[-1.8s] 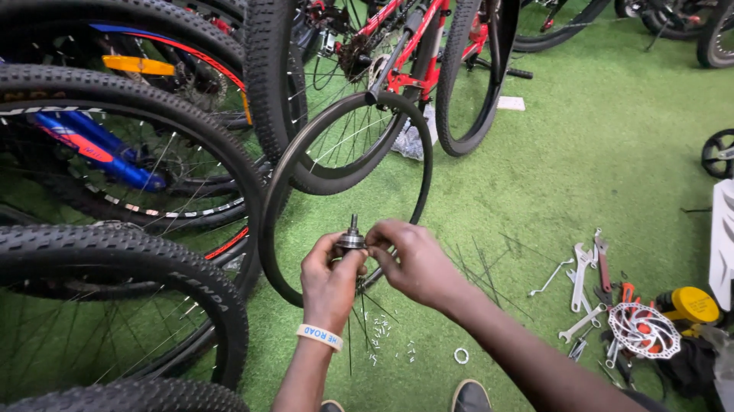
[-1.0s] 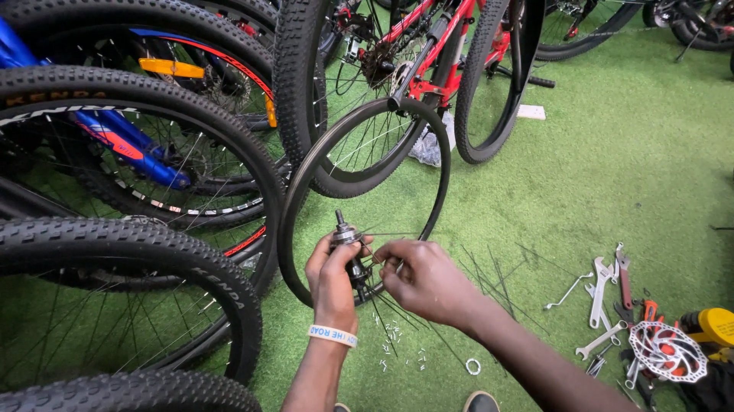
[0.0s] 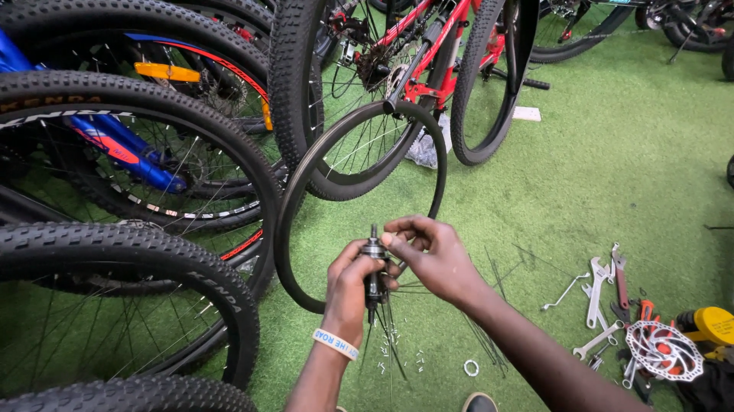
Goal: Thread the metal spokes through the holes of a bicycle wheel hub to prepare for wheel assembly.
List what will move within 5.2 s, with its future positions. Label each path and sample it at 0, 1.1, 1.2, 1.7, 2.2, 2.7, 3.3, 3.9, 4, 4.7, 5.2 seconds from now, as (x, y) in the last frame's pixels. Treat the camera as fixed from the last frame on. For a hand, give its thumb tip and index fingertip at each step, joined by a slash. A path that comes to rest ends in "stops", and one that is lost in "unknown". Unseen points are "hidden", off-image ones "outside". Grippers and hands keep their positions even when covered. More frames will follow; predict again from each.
bicycle wheel hub with spokes: (374, 256) (382, 266) (388, 271) (373, 263) (382, 261) (371, 243) (362, 240) (394, 272) (393, 271) (375, 252) (337, 249)
thin black spoke: hidden (406, 255) (412, 249) (475, 237) hidden hidden hidden hidden hidden hidden hidden
thin black spoke: hidden hidden hidden hidden hidden hidden (391, 255) hidden hidden hidden (428, 339)
left hand: (381, 260)/(388, 247) (390, 274)/(396, 269) (390, 278)/(398, 273) (385, 277)/(387, 260) (391, 275)/(378, 254) (381, 254)/(366, 233) (367, 250)/(360, 228) (394, 280)/(395, 259) (394, 282)/(399, 259) (376, 272)/(375, 242) (349, 253)/(334, 232)
right hand: (385, 245)/(384, 236) (402, 263)/(393, 235) (415, 250)/(409, 233) (499, 275)/(492, 264) (441, 250)/(440, 233) (391, 256)/(390, 252) (402, 244)/(401, 241) (409, 282)/(425, 269) (405, 287)/(421, 260) (389, 256)/(393, 248) (384, 313)/(377, 288)

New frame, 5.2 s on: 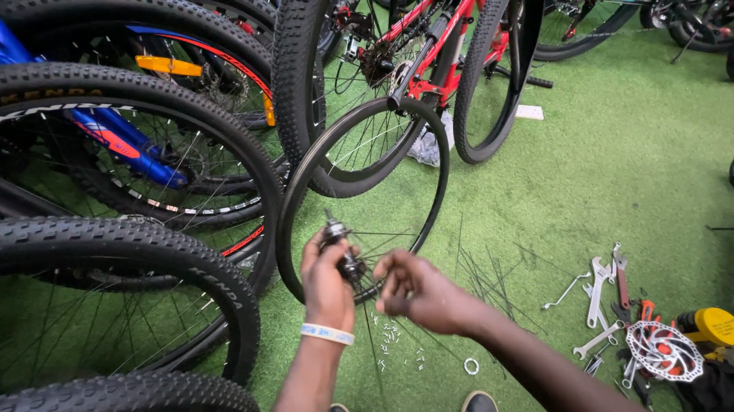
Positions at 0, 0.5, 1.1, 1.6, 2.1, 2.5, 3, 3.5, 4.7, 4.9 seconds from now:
bicycle wheel hub with spokes: (338, 241) (352, 240) (336, 239) (359, 244) (361, 247) (358, 247) (350, 244) (363, 254) (371, 250) (366, 246)
thin black spoke: (427, 332) (413, 333) (462, 249) hidden hidden hidden hidden hidden hidden hidden
thin black spoke: hidden hidden hidden hidden hidden (387, 259) (384, 255) (404, 243) (435, 234) (431, 229)
left hand: (350, 246)/(336, 226) (369, 247)/(343, 227) (349, 242)/(327, 226) (371, 255)/(357, 228) (369, 257)/(363, 236) (365, 255)/(364, 235) (359, 256)/(351, 235) (372, 267)/(374, 256) (383, 257)/(369, 234) (379, 256)/(363, 231)
right hand: (384, 306)/(378, 281) (385, 281)/(381, 289) (475, 280)/(475, 279) (468, 246)/(474, 232) (375, 273)/(372, 250) (384, 269)/(386, 259) (401, 254)/(404, 252) (425, 227)/(431, 225) (391, 268)/(390, 243) (392, 276)/(389, 254)

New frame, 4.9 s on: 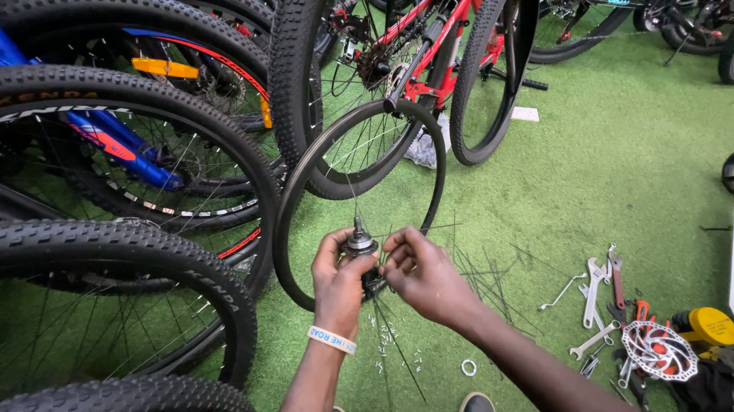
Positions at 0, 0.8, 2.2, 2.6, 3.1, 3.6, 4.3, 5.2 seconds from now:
bicycle wheel hub with spokes: (362, 247) (369, 250) (363, 238) (360, 240) (367, 244) (380, 252) (375, 252) (387, 256)
thin black spoke: hidden hidden hidden (406, 231) (390, 233) (407, 238) hidden (425, 211)
left hand: (376, 257)/(359, 232) (381, 259)/(365, 232) (376, 251)/(361, 223) (369, 251)/(362, 226) (375, 257)/(369, 229) (383, 264)/(392, 248) (394, 255)/(385, 247) (401, 265)/(396, 248)
right hand: (389, 277)/(386, 255) (393, 276)/(390, 276) (510, 269)/(510, 256) (432, 223)/(430, 213) (394, 242)/(393, 230) (419, 224)/(417, 215) (403, 247)/(400, 238) (401, 271)/(393, 251)

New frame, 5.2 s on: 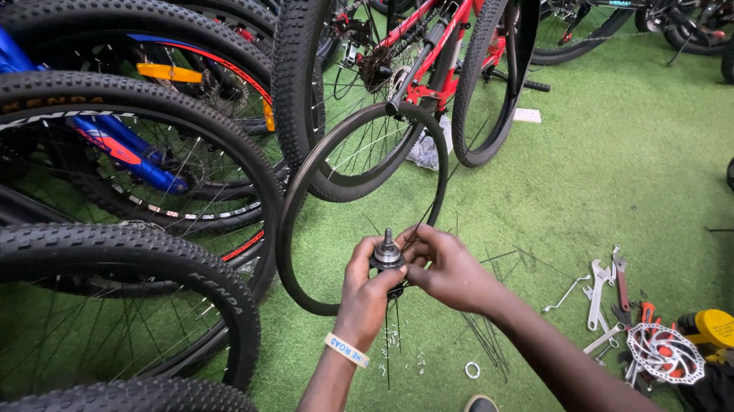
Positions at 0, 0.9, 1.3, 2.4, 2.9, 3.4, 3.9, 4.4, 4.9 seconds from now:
bicycle wheel hub with spokes: (389, 259) (395, 264) (388, 261) (367, 253) (381, 258) (385, 259) (381, 252) (333, 231) (372, 245)
thin black spoke: (427, 213) (421, 205) hidden hidden hidden hidden (442, 330) (457, 253) hidden
left hand: (403, 268)/(397, 251) (409, 273)/(404, 257) (402, 270)/(396, 256) (387, 260)/(379, 244) (402, 268)/(393, 248) (402, 276)/(401, 239) (383, 264)/(379, 228) (341, 237)/(327, 207) (381, 252)/(373, 228)
right hand: (403, 273)/(395, 253) (402, 254)/(411, 262) (419, 263)/(421, 264) (412, 291)/(410, 295) (403, 266)/(397, 257) (405, 279)/(404, 277) (401, 279)/(406, 284) (464, 293)/(465, 294) (537, 290)/(533, 285)

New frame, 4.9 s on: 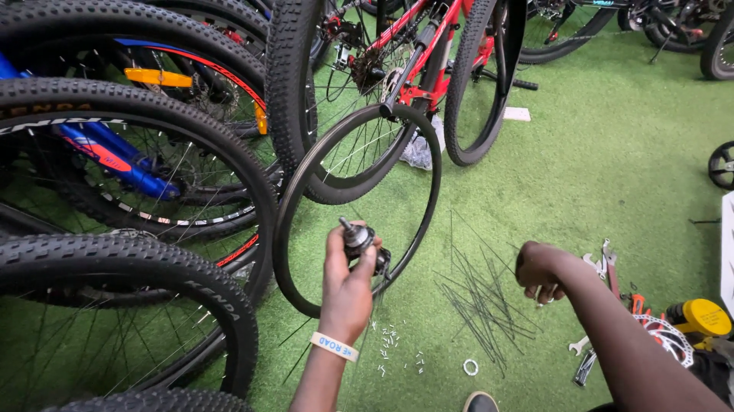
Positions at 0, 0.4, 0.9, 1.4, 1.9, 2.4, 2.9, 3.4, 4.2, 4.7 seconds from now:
bicycle wheel hub with spokes: (362, 244) (372, 252) (385, 260) (387, 267) (372, 260) (374, 260) (337, 254) (326, 257) (360, 259) (348, 256)
thin black spoke: hidden hidden (388, 211) (362, 208) (336, 205) (334, 204) (403, 276) (444, 264) hidden hidden
left hand: (371, 251)/(363, 227) (378, 259)/(376, 247) (392, 267)/(397, 246) (397, 276)/(392, 256) (378, 265)/(368, 240) (382, 268)/(368, 241) (347, 256)/(339, 231) (336, 251)/(326, 239) (374, 257)/(366, 242) (359, 258)/(353, 242)
right hand: (527, 283)/(523, 280) (416, 241)/(413, 223) (401, 226)/(389, 220) (386, 241)/(384, 232) (384, 263)/(369, 237) (403, 263)/(399, 266) (437, 283)/(428, 293) (446, 290)/(451, 296) (401, 257)/(382, 238) (409, 242)/(407, 240)

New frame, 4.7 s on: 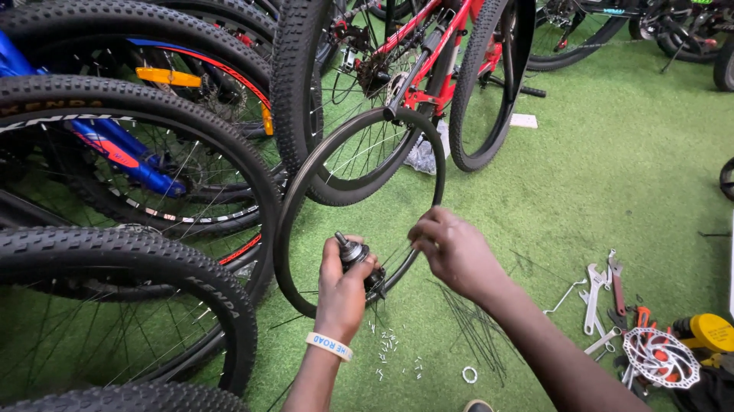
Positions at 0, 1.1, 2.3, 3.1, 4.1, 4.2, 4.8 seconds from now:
bicycle wheel hub with spokes: (358, 259) (360, 267) (347, 256) (355, 253) (354, 264) (354, 265) (403, 293)
thin black spoke: hidden hidden hidden hidden (362, 243) (363, 243) (428, 266)
left hand: (369, 262)/(363, 245) (379, 259)/(366, 247) (356, 261)/(335, 240) (361, 252)/(354, 236) (377, 264)/(360, 245) (377, 267)/(361, 249) (423, 302)/(409, 280)
right hand: (418, 247)/(416, 245) (379, 266)/(380, 250) (512, 284)/(516, 263) (392, 278)/(390, 269) (378, 294)/(385, 294) (379, 299)/(386, 296) (434, 221)/(432, 229)

